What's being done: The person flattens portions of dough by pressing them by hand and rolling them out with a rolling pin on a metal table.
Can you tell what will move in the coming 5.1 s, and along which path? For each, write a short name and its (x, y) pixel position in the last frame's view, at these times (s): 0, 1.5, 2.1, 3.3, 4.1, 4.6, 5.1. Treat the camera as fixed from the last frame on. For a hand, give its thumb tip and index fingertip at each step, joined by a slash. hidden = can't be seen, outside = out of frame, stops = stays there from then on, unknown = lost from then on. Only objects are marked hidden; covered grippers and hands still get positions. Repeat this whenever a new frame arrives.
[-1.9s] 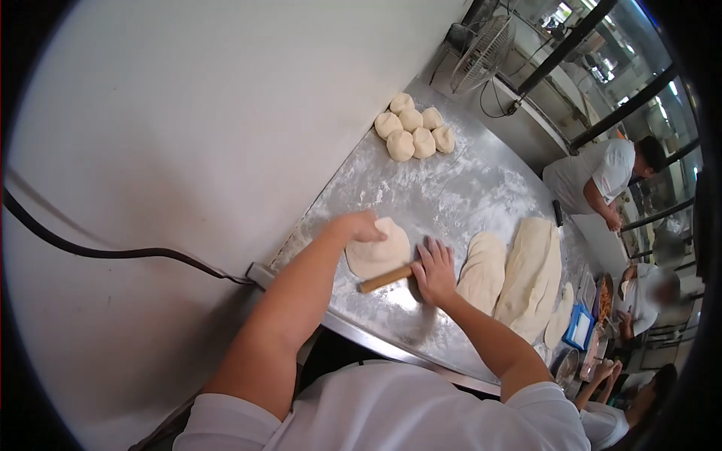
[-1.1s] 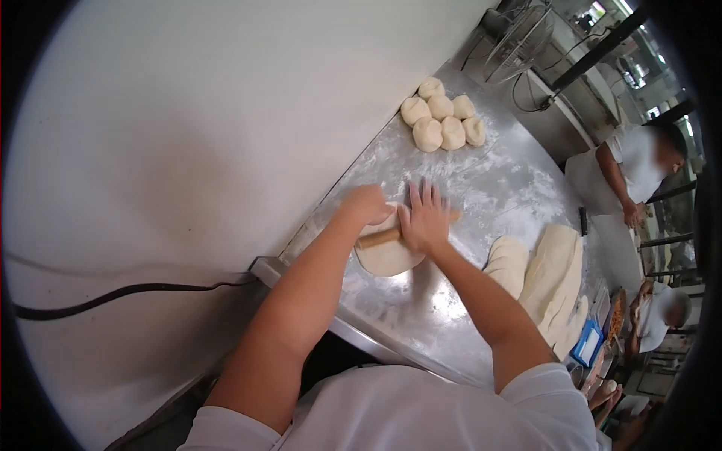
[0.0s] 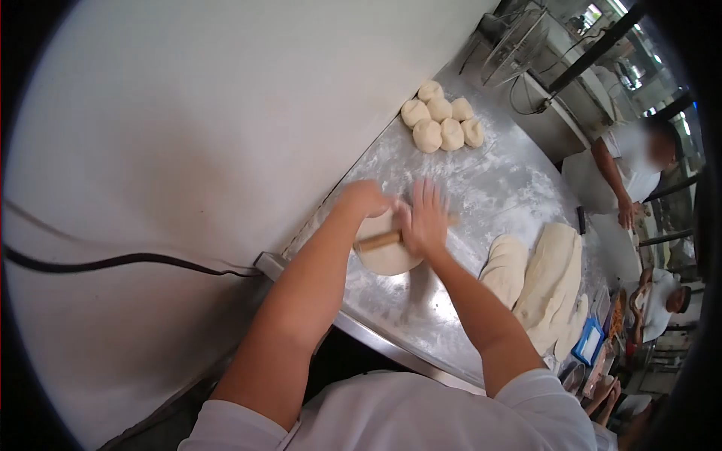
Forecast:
wooden rolling pin: (406, 235) (408, 236) (414, 239) (415, 247) (404, 313) (423, 331) (420, 329)
flat dough disc: (388, 240) (382, 232) (397, 235) (394, 236) (412, 241) (488, 313) (494, 310)
left hand: (393, 204)/(371, 203) (383, 209)/(366, 200) (395, 209)/(386, 203) (383, 205)/(367, 199) (417, 228)/(415, 225) (503, 315)/(506, 295) (489, 250)/(485, 232)
right hand: (402, 208)/(419, 184) (405, 227)/(418, 201) (419, 200)/(438, 177) (410, 234)/(423, 206) (404, 324)/(407, 314) (411, 336)/(404, 324) (417, 338)/(410, 326)

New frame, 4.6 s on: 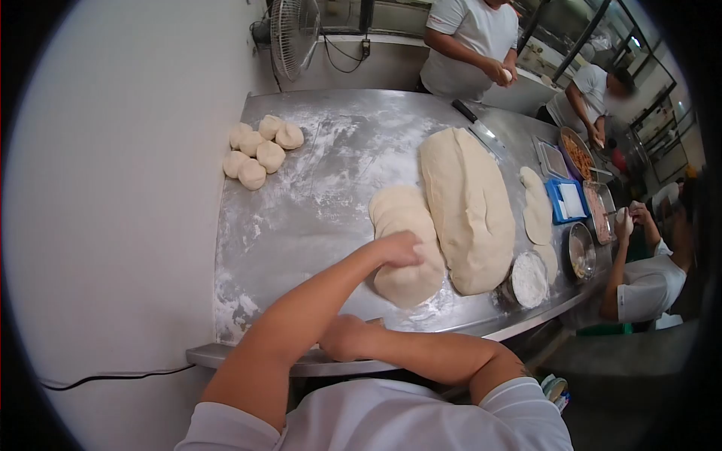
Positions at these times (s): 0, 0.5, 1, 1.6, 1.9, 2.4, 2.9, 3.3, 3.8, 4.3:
wooden rolling pin: (341, 331) (335, 333) (327, 333) (321, 333) (319, 333) (315, 333) (318, 334) (328, 331) (329, 328) (327, 325)
round dough portion: (252, 174) (252, 174) (252, 172) (232, 288) (250, 306) (251, 307) (282, 287) (289, 283) (288, 285) (289, 276)
left hand: (417, 264)/(412, 243) (358, 222)/(345, 209) (262, 181)/(252, 159) (235, 296)/(225, 276) (258, 325)/(247, 296) (252, 312)/(246, 289) (294, 278)/(285, 272) (298, 249)/(291, 256) (322, 271)/(304, 238) (286, 244)/(262, 224)
right hand: (329, 343)/(322, 336) (333, 342)/(327, 335) (330, 338)/(330, 330) (328, 343)/(331, 329) (326, 344)/(334, 330) (322, 344)/(328, 330) (324, 345)/(330, 329) (329, 343)/(333, 329) (330, 338)/(333, 324) (329, 336)/(333, 322)

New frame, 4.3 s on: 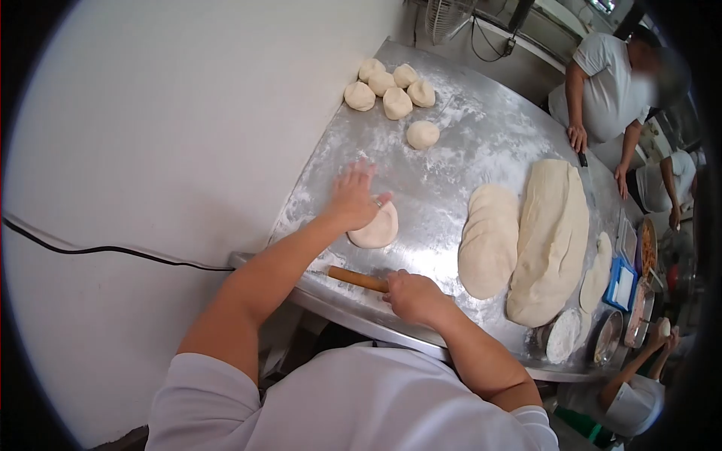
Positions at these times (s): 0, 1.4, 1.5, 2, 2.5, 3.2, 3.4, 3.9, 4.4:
wooden rolling pin: (389, 288) (403, 273) (403, 264) (391, 239) (388, 236) (391, 243) (382, 224) (395, 246) (379, 217)
round dough portion: (372, 223) (372, 220) (372, 221) (360, 228) (353, 218) (352, 210) (351, 217) (358, 210) (350, 204)
left hand: (386, 192)/(368, 162) (374, 213)/(361, 196) (369, 219)/(361, 204) (363, 222)/(354, 211) (352, 202)/(349, 197) (354, 207)/(348, 197) (350, 217)/(344, 210) (354, 209)/(351, 203) (349, 196)/(338, 193)
right hand: (386, 299)/(394, 287) (403, 284)/(408, 272) (408, 272)/(408, 263) (381, 227)/(389, 198) (383, 224)/(388, 199) (395, 239)/(399, 216) (375, 198)/(385, 174) (400, 242)/(405, 219) (376, 185)/(386, 166)

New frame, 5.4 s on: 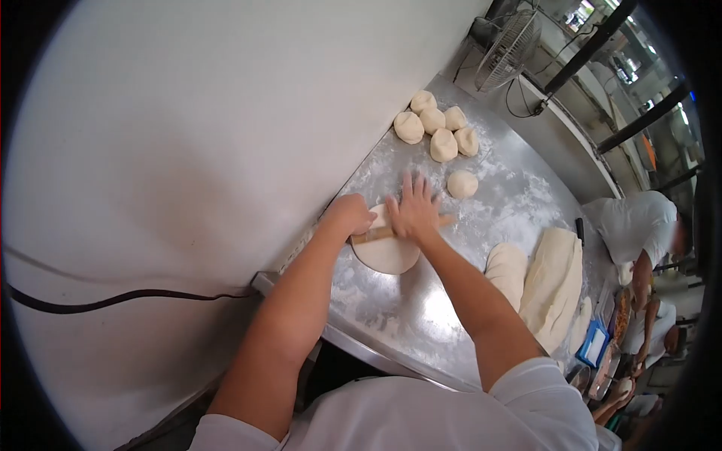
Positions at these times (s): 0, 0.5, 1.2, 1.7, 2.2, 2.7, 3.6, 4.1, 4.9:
wooden rolling pin: (403, 230) (420, 291) (413, 285) (405, 253) (415, 275) (414, 285) (409, 270) (415, 287) (413, 282)
round dough portion: (386, 239) (388, 252) (376, 245) (371, 239) (384, 254) (380, 250) (381, 247) (382, 240) (387, 249)
left hand: (374, 219)/(359, 221) (389, 245)/(377, 238) (368, 235)/(354, 227) (374, 227)/(362, 219) (382, 258)/(372, 251) (376, 240)/(366, 229) (381, 250)/(369, 240) (379, 230)/(370, 221) (384, 246)/(375, 235)
right hand: (392, 201)/(412, 176) (420, 294)/(428, 271) (410, 281)/(421, 255) (399, 227)/(417, 203) (409, 256)/(420, 231) (414, 280)/(422, 255) (409, 250)/(420, 224) (420, 284)/(427, 261) (423, 273)/(433, 249)

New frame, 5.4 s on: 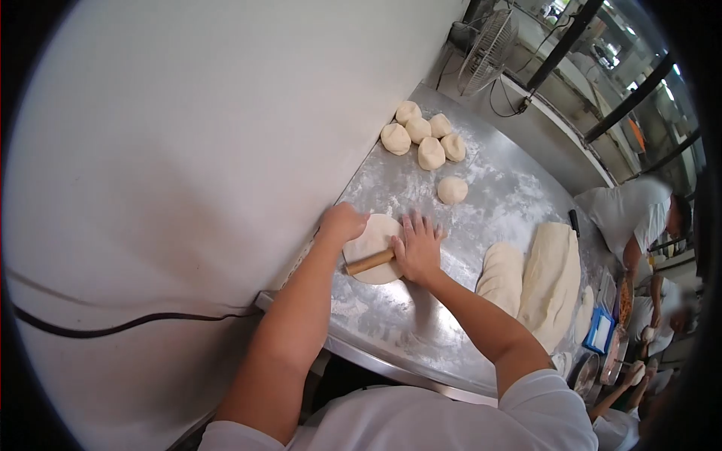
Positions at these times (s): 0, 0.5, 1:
wooden rolling pin: (394, 253) (394, 256) (422, 301)
round dough portion: (375, 249) (372, 246) (397, 252)
left hand: (368, 215)/(351, 221) (369, 207)/(350, 214) (394, 244)/(384, 239)
right hand: (393, 232)/(410, 204) (391, 251)/(399, 224) (423, 309)/(430, 284)

